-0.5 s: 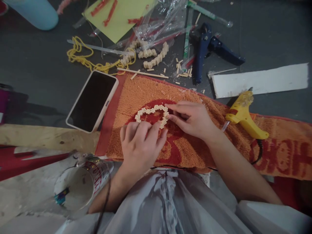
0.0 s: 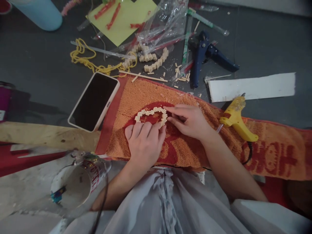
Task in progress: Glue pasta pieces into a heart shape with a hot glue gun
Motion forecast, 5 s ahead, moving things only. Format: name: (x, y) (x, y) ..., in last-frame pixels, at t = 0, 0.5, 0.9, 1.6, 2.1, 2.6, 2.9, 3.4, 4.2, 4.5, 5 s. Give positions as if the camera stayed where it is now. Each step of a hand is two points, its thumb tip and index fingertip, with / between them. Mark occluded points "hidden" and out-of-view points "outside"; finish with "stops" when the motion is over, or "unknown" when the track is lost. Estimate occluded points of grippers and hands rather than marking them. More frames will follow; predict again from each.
left hand: (163, 126)/(160, 125) (162, 124)/(161, 126) (163, 126)/(161, 126) (163, 134)/(160, 124) (156, 133)/(156, 124) (133, 127)/(135, 120) (134, 127)/(134, 121) (135, 127)/(135, 125) (136, 127)/(136, 125) (136, 127)/(136, 125) (145, 131)/(143, 122)

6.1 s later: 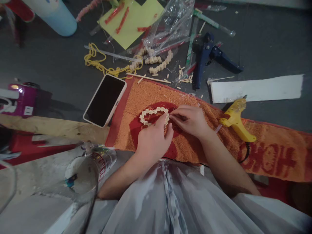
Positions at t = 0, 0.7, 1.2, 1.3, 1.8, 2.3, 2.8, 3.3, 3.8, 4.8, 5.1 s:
long curved chain of glued pasta pieces: (150, 112) (150, 112) (150, 111) (150, 111) (150, 112) (150, 112) (150, 112) (150, 112) (150, 111) (160, 109) (158, 109)
left hand: (168, 126)/(164, 116) (168, 125)/(163, 117) (168, 124)/(163, 117) (167, 124)/(162, 117) (168, 124)/(162, 115) (170, 127)/(163, 116) (167, 127)/(161, 118) (163, 129)/(161, 122) (162, 129)/(161, 123) (159, 111)/(160, 105) (165, 111)/(164, 111)
right hand: (170, 116)/(169, 118) (170, 117)/(169, 118) (169, 116)/(168, 117) (169, 116)/(168, 117) (169, 115)/(167, 109) (170, 116)/(165, 109) (169, 116)/(164, 109) (170, 116)/(165, 110) (170, 116)/(164, 110) (173, 115)/(169, 113) (175, 114)/(172, 115)

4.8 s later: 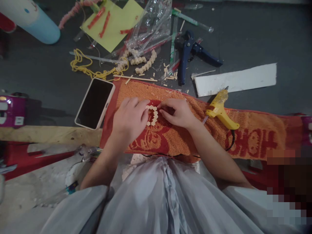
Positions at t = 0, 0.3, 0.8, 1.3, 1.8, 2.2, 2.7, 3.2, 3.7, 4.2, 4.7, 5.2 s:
long curved chain of glued pasta pieces: (148, 108) (147, 108) (143, 105) stops
left hand: (147, 110)/(148, 104) (152, 109)/(152, 109) (148, 105)/(149, 102) (147, 106)/(150, 103) (149, 105)/(153, 105) stops
right hand: (161, 112)/(158, 110) (162, 111)/(160, 112) (151, 106)/(154, 105) (152, 107)/(153, 107) (153, 107)/(154, 107) (154, 106)/(154, 107) (154, 107)/(153, 110) (154, 107)/(153, 110) (153, 107)/(151, 106) (152, 106)/(152, 108) stops

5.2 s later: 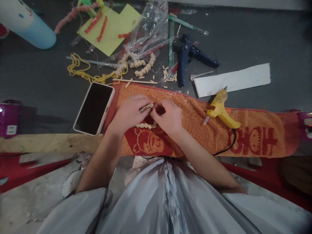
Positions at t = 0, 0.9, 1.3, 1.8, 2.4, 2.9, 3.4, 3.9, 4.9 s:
right hand: (153, 109)/(155, 110) (156, 110)/(158, 111) (174, 99)/(173, 96) (153, 108)/(154, 108) (156, 109)/(155, 111) (155, 108)/(154, 112) (155, 109)/(154, 111) (155, 108)/(153, 110) (154, 104)/(153, 106)

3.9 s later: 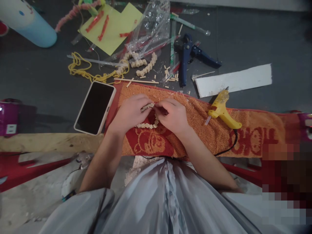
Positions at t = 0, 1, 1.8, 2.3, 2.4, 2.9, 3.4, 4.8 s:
long curved chain of glued pasta pieces: (145, 109) (145, 105) (150, 93) (150, 93) (150, 93) (147, 95) (144, 99) (146, 110)
left hand: (151, 107)/(153, 107) (149, 103)/(151, 104) (154, 91)/(157, 92) (153, 91)/(157, 92) (154, 91)/(158, 91) (157, 86)/(156, 85) (163, 83)/(154, 81) (155, 90)/(160, 88)
right hand: (157, 108)/(155, 110) (155, 104)/(154, 106) (160, 92)/(161, 94) (159, 92)/(162, 95) (160, 92)/(163, 95) (170, 88)/(171, 88) (169, 82)/(167, 85) (162, 90)/(161, 94)

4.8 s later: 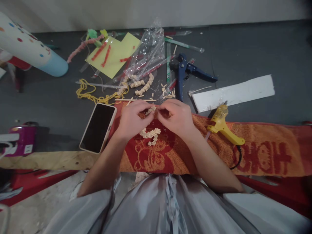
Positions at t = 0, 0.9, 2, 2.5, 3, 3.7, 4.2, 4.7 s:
right hand: (159, 111)/(158, 114) (160, 109)/(155, 111) (162, 104)/(160, 108) (160, 107)/(157, 109) (162, 109)/(156, 112) (160, 111)/(157, 114) (159, 110)/(156, 114) (161, 108)/(157, 111)

